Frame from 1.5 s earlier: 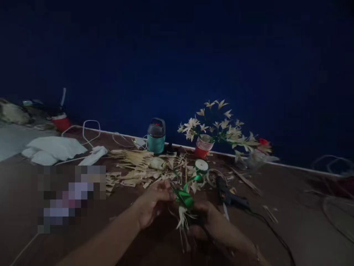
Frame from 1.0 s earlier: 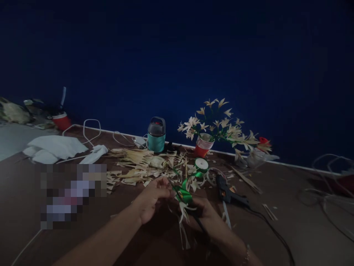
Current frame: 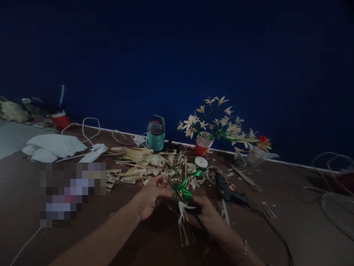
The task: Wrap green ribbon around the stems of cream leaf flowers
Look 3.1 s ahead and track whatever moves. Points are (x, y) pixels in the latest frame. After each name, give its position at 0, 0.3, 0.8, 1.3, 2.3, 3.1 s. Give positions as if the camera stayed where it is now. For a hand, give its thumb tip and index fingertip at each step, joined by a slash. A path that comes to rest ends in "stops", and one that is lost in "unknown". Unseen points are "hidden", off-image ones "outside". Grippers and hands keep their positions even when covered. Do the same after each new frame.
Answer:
cream leaf flower with stem: (184, 210) (184, 211) (184, 212) (185, 212) (184, 215) (183, 217)
right hand: (180, 220)/(174, 209) (179, 219)/(176, 213) (178, 220)/(183, 216) (178, 221)/(180, 213) stops

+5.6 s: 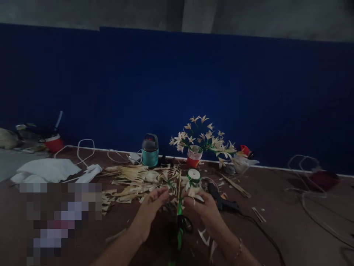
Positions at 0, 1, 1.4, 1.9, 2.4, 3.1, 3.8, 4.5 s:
cream leaf flower with stem: (192, 194) (175, 191) (175, 200) (173, 208) (174, 210) (175, 217) (175, 213) (181, 224)
left hand: (171, 194)/(173, 195) (174, 204)/(176, 212) (174, 204)/(171, 208) (167, 205)/(169, 210) (170, 205)/(170, 209) (175, 209)/(175, 218) (176, 208)/(174, 218) (177, 215)/(179, 222)
right hand: (184, 199)/(184, 199) (170, 202)/(172, 201) (171, 204)/(173, 210) (177, 209)/(182, 211) (179, 210)/(182, 209) (178, 204)/(184, 207) (176, 200)/(182, 207) (177, 204)/(184, 211)

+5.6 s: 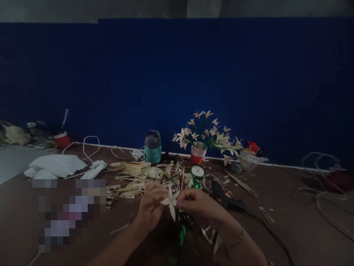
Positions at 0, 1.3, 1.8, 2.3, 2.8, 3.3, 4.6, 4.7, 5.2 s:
cream leaf flower with stem: (171, 201) (180, 192) (180, 191) (179, 190) (179, 190) (178, 189) (179, 187) (180, 185) (163, 190)
left hand: (169, 198)/(173, 203) (176, 202)/(175, 208) (175, 200)/(176, 206) (174, 201)/(176, 207) (177, 201)/(180, 207) (176, 203)/(177, 207) (174, 202)/(175, 206) (174, 204)/(175, 205) (159, 185)/(159, 189)
right hand: (176, 203)/(181, 208) (174, 199)/(177, 202) (172, 198)/(177, 200) (172, 195)/(178, 201) (175, 197)/(178, 202) (172, 198)/(180, 201) (174, 195)/(181, 199) (177, 190)/(184, 194) (173, 174)/(174, 175)

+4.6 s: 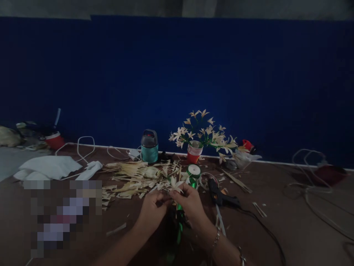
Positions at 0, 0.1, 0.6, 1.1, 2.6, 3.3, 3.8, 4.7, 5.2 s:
cream leaf flower with stem: (176, 186) (177, 184) (159, 189) (162, 186) (180, 181) (164, 188) (165, 184) hidden hidden
left hand: (171, 201)/(172, 204) (171, 203)/(172, 204) (156, 184)/(156, 188) (154, 183)/(155, 196) (168, 196)/(170, 192) (165, 194)/(165, 196) (161, 192)/(159, 196) (163, 188)/(162, 194) (157, 185)/(159, 192)
right hand: (171, 193)/(178, 198) (174, 189)/(181, 193) (171, 173)/(171, 174) (196, 170)/(188, 167) (179, 186)/(181, 190) (198, 191)/(199, 197) (196, 190)/(194, 190) (185, 188)/(181, 189) (197, 204)/(194, 207)

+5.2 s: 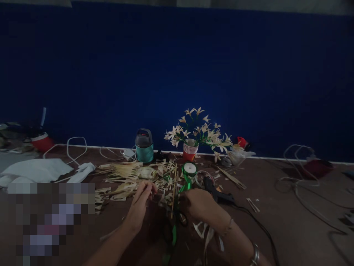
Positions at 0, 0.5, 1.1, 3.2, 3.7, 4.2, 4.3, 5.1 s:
left hand: (151, 186)/(154, 193) (150, 184)/(148, 201) (151, 185)/(152, 193) unknown
right hand: (193, 203)/(190, 205) (205, 199)/(200, 200) (219, 163)/(218, 166) (233, 157)/(232, 164) (229, 156)/(229, 163) (224, 156)/(225, 164) (224, 156)/(225, 164) (212, 160)/(212, 167)

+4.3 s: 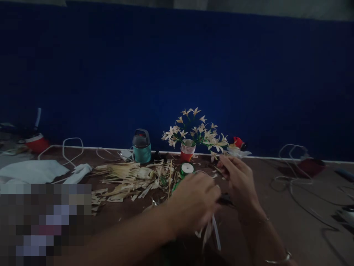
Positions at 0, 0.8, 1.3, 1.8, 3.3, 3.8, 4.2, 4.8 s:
black-handled scissors: (168, 220) (168, 220) (166, 219) (172, 205) (174, 207) (172, 211) stops
left hand: (220, 211)/(217, 200) (167, 193)/(169, 199) (151, 181)/(155, 179) (150, 182)/(153, 180) (159, 197)/(160, 202) (160, 199)/(160, 202) (159, 200)/(161, 201) (161, 198)/(159, 203)
right hand: (219, 156)/(220, 163) (208, 160)/(208, 166) (169, 229)/(166, 216) (184, 216)/(174, 204) (172, 219)/(171, 207) (170, 222)/(168, 211) (170, 221)/(168, 212) (169, 222)/(167, 214)

